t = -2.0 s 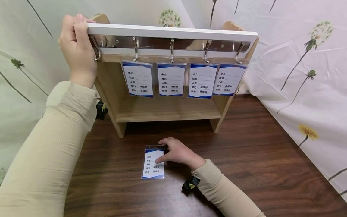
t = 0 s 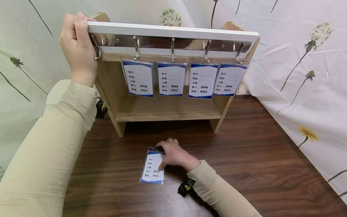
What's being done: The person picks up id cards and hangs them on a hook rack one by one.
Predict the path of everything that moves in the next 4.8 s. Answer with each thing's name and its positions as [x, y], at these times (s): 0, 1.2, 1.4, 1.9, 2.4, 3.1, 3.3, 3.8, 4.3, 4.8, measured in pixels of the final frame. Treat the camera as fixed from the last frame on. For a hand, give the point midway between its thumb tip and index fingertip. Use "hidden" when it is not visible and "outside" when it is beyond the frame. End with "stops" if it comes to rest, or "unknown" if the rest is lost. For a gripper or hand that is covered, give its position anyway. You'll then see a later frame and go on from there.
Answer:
blue and white ID card in clear holder: [153, 166] [152, 154] [150, 147] [142, 123] [128, 105] [111, 86] [108, 85] [103, 84] stops
right hand: [150, 157] [147, 141] [145, 133] [138, 111] [123, 88] [101, 68] [98, 67] [93, 64] [95, 61] [94, 60]

